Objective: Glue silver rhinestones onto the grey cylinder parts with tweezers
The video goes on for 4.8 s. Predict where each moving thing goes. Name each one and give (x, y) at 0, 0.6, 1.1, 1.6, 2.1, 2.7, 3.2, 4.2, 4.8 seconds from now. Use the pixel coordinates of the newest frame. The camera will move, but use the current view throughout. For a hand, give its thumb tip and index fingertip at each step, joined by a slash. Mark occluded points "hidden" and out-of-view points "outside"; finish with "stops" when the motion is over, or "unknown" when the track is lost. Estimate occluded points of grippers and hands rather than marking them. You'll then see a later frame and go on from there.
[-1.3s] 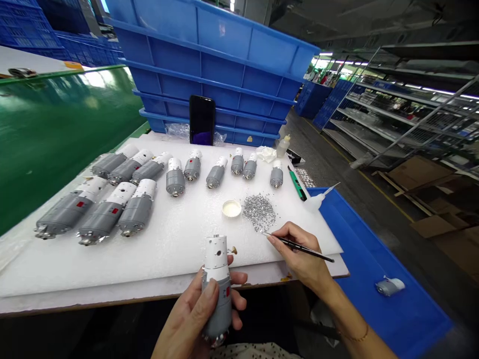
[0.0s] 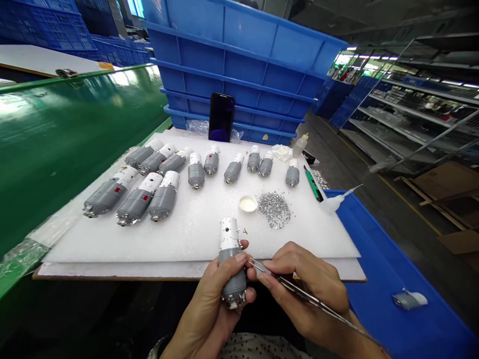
grey and white cylinder part: (231, 263) (228, 262) (228, 265) (223, 271) (236, 273) (242, 276) (241, 275) (238, 274) (237, 275)
black metal tweezers: (305, 297) (303, 297) (294, 217) (265, 194) (307, 241) (306, 255) (304, 245) stops
left hand: (246, 255)/(247, 247) (248, 256)/(247, 256) (240, 252)/(248, 254) (230, 254)/(241, 252) (230, 257)/(247, 254) (255, 267)/(244, 254) (255, 268)/(239, 257) (258, 268)/(240, 263) (257, 270)/(237, 267)
right hand: (268, 276)/(265, 279) (265, 274)/(260, 278) (260, 215)/(269, 228) (244, 197)/(252, 206) (267, 230)/(275, 246) (264, 237)/(270, 257) stops

